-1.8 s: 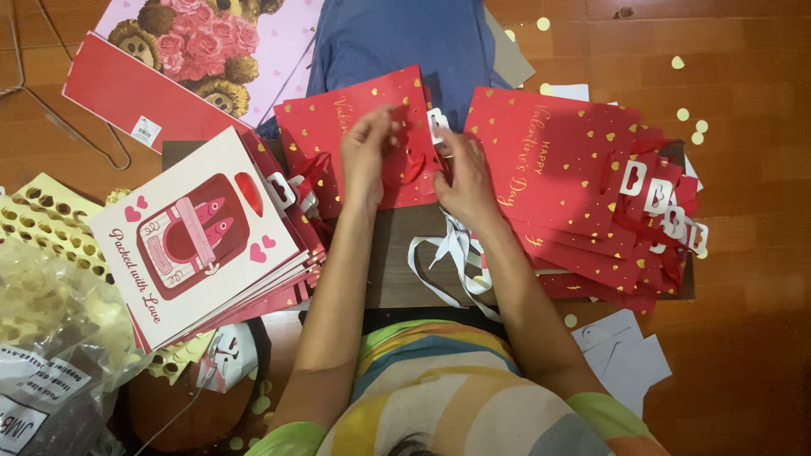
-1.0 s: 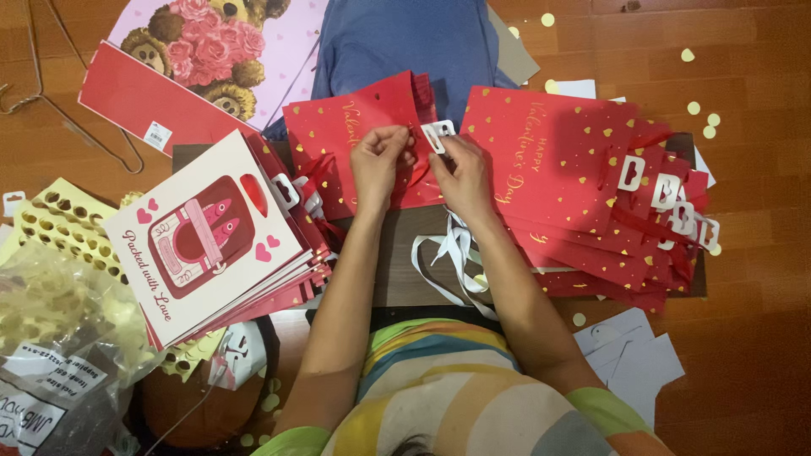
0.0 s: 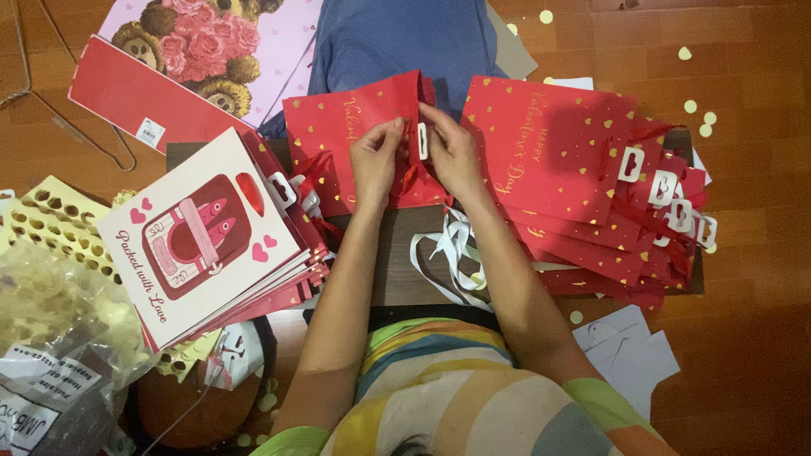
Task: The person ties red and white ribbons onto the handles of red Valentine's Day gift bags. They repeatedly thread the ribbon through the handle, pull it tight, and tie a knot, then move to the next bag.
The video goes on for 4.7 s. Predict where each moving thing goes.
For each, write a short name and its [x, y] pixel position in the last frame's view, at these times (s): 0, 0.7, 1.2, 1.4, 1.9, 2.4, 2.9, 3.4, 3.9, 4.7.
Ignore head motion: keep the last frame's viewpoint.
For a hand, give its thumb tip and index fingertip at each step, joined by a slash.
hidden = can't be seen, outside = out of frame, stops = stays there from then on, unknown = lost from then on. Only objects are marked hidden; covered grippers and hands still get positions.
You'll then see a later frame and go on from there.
red Valentine's gift bag with gold hearts: [355, 142] [364, 145] [368, 146] [369, 148] [370, 150] [367, 149] [366, 144] [390, 153] [394, 155] [565, 180]
red ribbon: [408, 175] [415, 158] [458, 114] [473, 109] [477, 102] [442, 119] hidden hidden hidden [642, 186]
left hand: [398, 122]/[407, 121] [385, 125]/[396, 116] [401, 134]/[408, 122] [417, 148]/[416, 129] [451, 166]/[413, 133] [422, 156]/[406, 121] [417, 162]/[414, 123] [442, 183]/[453, 136] [428, 168]/[430, 115] [407, 147]/[409, 130]
right hand: [431, 130]/[422, 106] [450, 120]/[449, 118] [494, 115]/[489, 110] [509, 114]/[500, 109] [515, 112]/[508, 109] [483, 115]/[474, 117] [434, 178]/[432, 115] [447, 179]/[436, 170] [453, 165]/[436, 156] [673, 181]/[672, 174]

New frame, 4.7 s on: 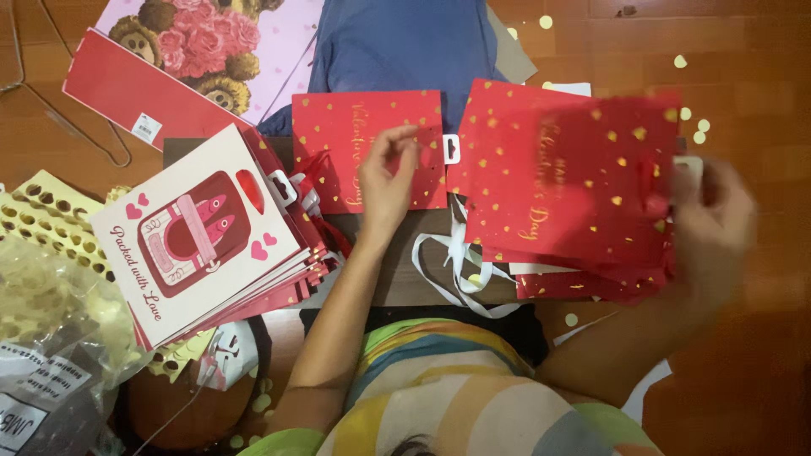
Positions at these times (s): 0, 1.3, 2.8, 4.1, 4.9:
small red Valentine's gift bag: [367, 149] [369, 147] [374, 147] [379, 155] [376, 165]
white ribbon: [456, 234] [461, 209] [457, 215] [457, 210] [426, 204]
left hand: [412, 144]/[414, 128] [415, 177]/[411, 153] [419, 167]/[421, 156] [424, 179]/[424, 177] [424, 149]/[425, 151]
right hand: [682, 183]/[680, 176] [455, 169]/[458, 164] [441, 168]/[440, 159] [451, 171]/[455, 125] [446, 166]/[448, 129]

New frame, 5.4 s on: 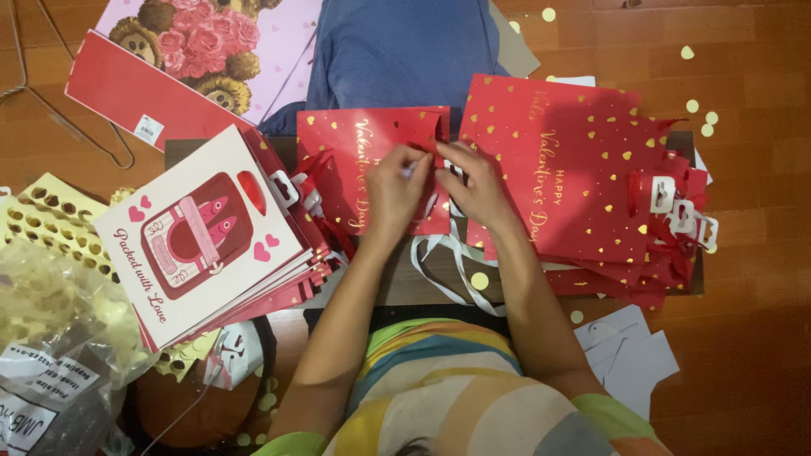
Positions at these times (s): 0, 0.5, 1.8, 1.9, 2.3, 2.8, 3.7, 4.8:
small red Valentine's gift bag: [373, 170] [379, 178] [376, 176] [375, 174] [400, 164] [401, 114] [374, 133] [380, 137]
white ribbon: [428, 205] [420, 217] [460, 154] [441, 170] [459, 204] hidden hidden hidden
white ribbon: hidden hidden hidden hidden hidden hidden [444, 241] [464, 246]
left hand: [426, 157]/[422, 157] [432, 161]/[429, 166] [431, 181]/[418, 146] [427, 181]/[422, 148] [460, 217]/[461, 181] [459, 262]/[468, 255] [424, 176]/[415, 168] [409, 172]/[411, 169]
right hand: [442, 174]/[438, 145] [449, 165]/[440, 156] [514, 149]/[513, 144] [472, 181]/[462, 179] [469, 167]/[447, 179] [456, 209]/[446, 198] [457, 227]/[444, 224] [432, 179]/[439, 173]

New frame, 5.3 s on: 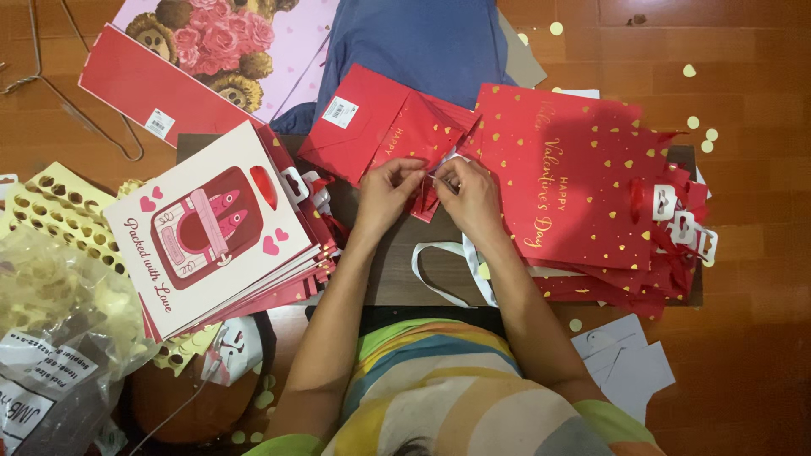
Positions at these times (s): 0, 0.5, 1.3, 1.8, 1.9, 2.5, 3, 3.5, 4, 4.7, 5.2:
white ribbon: [466, 243] [466, 247] [413, 187] [418, 184] [424, 184] [442, 227] [446, 225] [448, 221] [451, 220] [480, 152] [444, 189]
left hand: [420, 173]/[422, 164] [429, 177]/[422, 174] [383, 151]/[391, 148] [405, 147]/[408, 133] [415, 148]/[415, 148] [426, 143]/[423, 146] [438, 149]/[432, 157] [434, 154]/[438, 158] [428, 153]/[434, 153] [450, 178]/[433, 145] [429, 176]/[432, 147]
right hand: [437, 183]/[442, 176] [439, 180]/[444, 176] [439, 178]/[457, 148] [439, 183]/[451, 144] [438, 183]/[450, 144] [439, 183]/[447, 144] [451, 165]/[450, 156] [459, 157]/[464, 156] [468, 157]/[470, 157] [539, 158]/[541, 152] [465, 196]/[455, 195]

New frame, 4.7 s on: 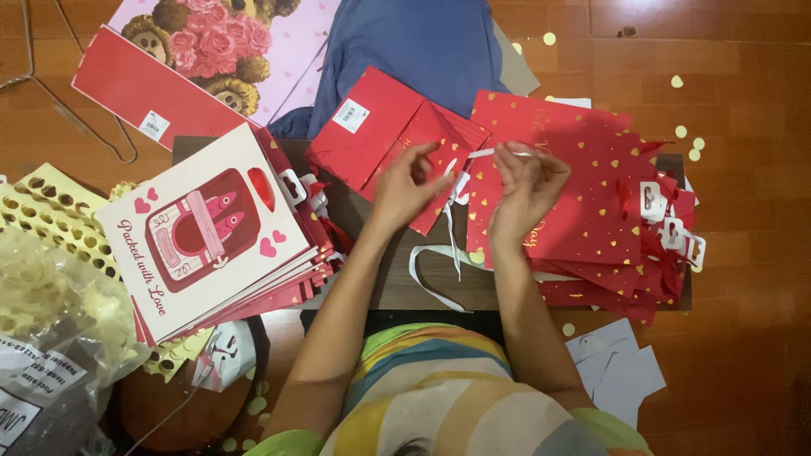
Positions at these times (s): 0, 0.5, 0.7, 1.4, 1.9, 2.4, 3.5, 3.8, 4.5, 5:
red Valentine's gift bag with gold hearts: [554, 187] [554, 187] [554, 187] [554, 187] [557, 184] [521, 175] [412, 187] stops
small red Valentine's gift bag: [398, 144] [393, 145] [381, 147] [353, 85] [356, 73] stops
large red Valentine's gift bag: [546, 103] [546, 103] [546, 103] [546, 103] [553, 110] [514, 101] [425, 135] stops
red ribbon: [625, 196] [625, 196] [625, 196] [625, 196] [625, 196] [596, 176] hidden hidden hidden hidden
white ribbon: [479, 156] [445, 190] [432, 203] [406, 122] [416, 99] stops
white ribbon: [413, 266] [413, 266] [413, 266] [413, 266] [417, 282] [421, 303] [491, 173] [489, 171] [491, 173] [517, 183]
left hand: [450, 181]/[433, 149] [429, 178]/[433, 149] [421, 178]/[426, 146] [407, 151]/[410, 126] [493, 205]/[459, 147] [460, 179]/[447, 119] [459, 214]/[466, 181] [469, 195]/[464, 153] [460, 205]/[459, 168] [468, 269]/[470, 183]
right hand: [537, 161]/[539, 156] [465, 197]/[455, 196] [446, 212]/[437, 211] [455, 192]/[452, 185] [437, 283]/[435, 274] [439, 298]/[441, 292] [529, 183]/[534, 168] [471, 221]/[463, 208] [473, 230]/[466, 219] [539, 192]/[544, 188]

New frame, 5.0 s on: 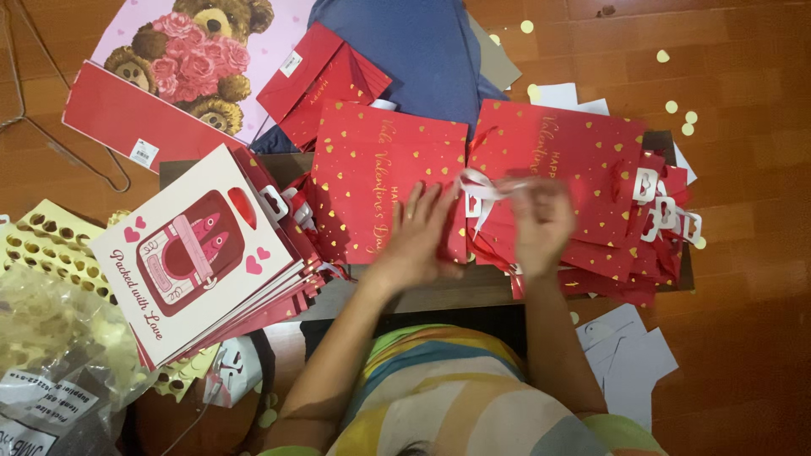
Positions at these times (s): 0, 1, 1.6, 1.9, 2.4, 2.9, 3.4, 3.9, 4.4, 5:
red Valentine's gift bag with gold hearts: [388, 193] [400, 210] [366, 242] [366, 242] [399, 244] [390, 224] [375, 201] stops
red ribbon: hidden hidden hidden hidden hidden [472, 193] [443, 208] [419, 210] [419, 212] [420, 218]
white ribbon: [482, 185] [499, 198] [478, 222] [464, 238] [431, 277] stops
left hand: [456, 270]/[450, 183] [467, 191]/[468, 148] [482, 363]/[503, 308] [411, 391]/[448, 326] [381, 255]/[407, 216] [470, 205]/[437, 164] [450, 214]/[438, 176] [420, 209]/[423, 194] [424, 215]/[429, 192] [422, 225]/[426, 207]
right hand: [517, 188]/[522, 183] [516, 190]/[511, 177] [414, 248]/[398, 243] [458, 211]/[443, 200] [501, 197]/[485, 191] [481, 192]/[471, 169] [478, 179]/[477, 168] [447, 194]/[445, 184] [438, 210]/[438, 202] [444, 213]/[442, 207]

